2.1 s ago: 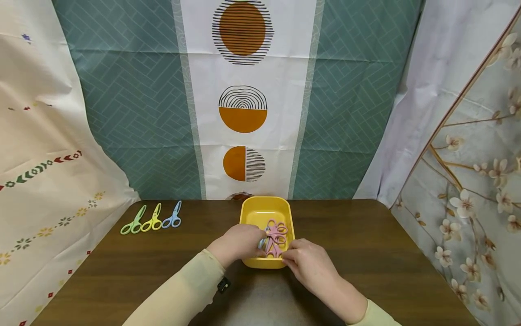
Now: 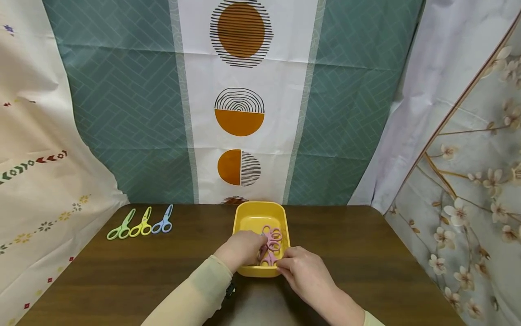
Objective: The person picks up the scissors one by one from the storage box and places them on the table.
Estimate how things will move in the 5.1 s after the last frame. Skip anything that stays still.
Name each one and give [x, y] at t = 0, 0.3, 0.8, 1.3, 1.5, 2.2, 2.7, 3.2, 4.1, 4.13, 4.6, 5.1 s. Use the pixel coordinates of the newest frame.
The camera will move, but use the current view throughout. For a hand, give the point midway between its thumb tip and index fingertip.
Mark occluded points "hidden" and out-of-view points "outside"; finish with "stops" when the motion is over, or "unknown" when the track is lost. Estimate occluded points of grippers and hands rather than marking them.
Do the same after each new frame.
light blue scissors: hidden hidden hidden hidden hidden [263, 237] [262, 227] [254, 223] [232, 228] [231, 228] [222, 230] [219, 232]
left hand: [254, 255] [255, 257] [257, 256] [256, 257] [255, 257] [253, 260] [254, 250] [248, 243] [225, 246] [225, 246] [215, 249] [212, 251]

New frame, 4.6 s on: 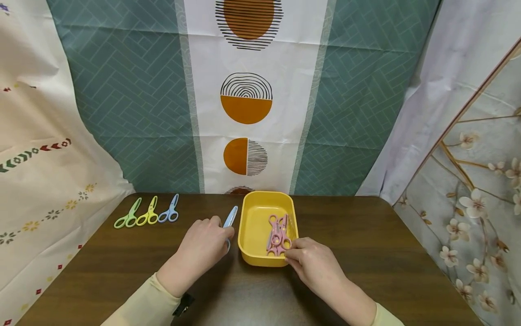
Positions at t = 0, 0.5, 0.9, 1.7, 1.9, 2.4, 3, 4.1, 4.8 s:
light blue scissors: [230, 220] [226, 222] [223, 226] [222, 231] [221, 231] [221, 234] [219, 233] [218, 239] [219, 239]
left hand: [223, 238] [219, 240] [218, 245] [216, 252] [216, 253] [217, 252] [218, 252] [222, 265] [222, 267]

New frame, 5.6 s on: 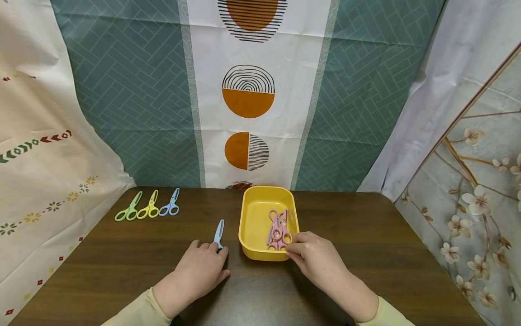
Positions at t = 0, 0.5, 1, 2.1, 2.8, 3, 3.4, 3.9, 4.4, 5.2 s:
light blue scissors: [218, 235] [219, 235] [217, 230] [205, 209] [197, 201] [196, 200] [193, 199] stops
left hand: [223, 265] [224, 262] [222, 256] [211, 229] [204, 219] [202, 217] [200, 215] stops

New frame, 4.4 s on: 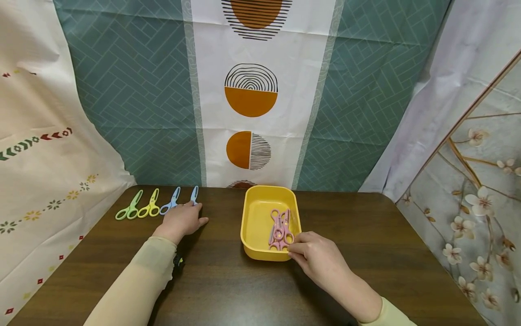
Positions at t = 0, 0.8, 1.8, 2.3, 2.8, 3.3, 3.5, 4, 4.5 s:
pink scissors: [285, 229] [285, 229] [285, 229] [285, 229] [285, 229] [285, 229] [285, 229] [296, 229] [295, 227]
left hand: [200, 214] [202, 212] [230, 209] [245, 214] [270, 229] [282, 239] [283, 242] [290, 245] [292, 245]
right hand: [285, 254] [285, 254] [286, 253] [287, 255] [293, 256] stops

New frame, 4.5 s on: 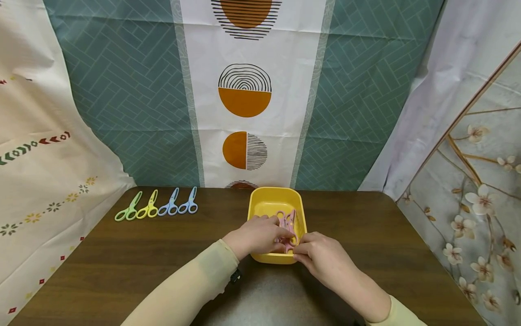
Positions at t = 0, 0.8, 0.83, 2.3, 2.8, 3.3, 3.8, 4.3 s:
pink scissors: [290, 227] [285, 220] [285, 220] [286, 219] [285, 218] [285, 218] [284, 214] [277, 211]
left hand: [288, 246] [277, 244] [276, 243] [278, 230] [279, 229] [280, 227] [281, 223] [272, 231]

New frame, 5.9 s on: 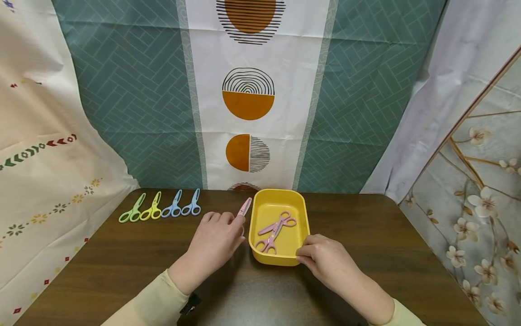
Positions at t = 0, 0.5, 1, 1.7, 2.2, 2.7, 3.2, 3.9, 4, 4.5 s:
pink scissors: [243, 210] [232, 209] [230, 215] [226, 219] [226, 220] [226, 220] [224, 222] [223, 226] stops
left hand: [238, 232] [229, 228] [226, 233] [224, 237] [225, 235] [223, 243] [224, 248] [228, 254] stops

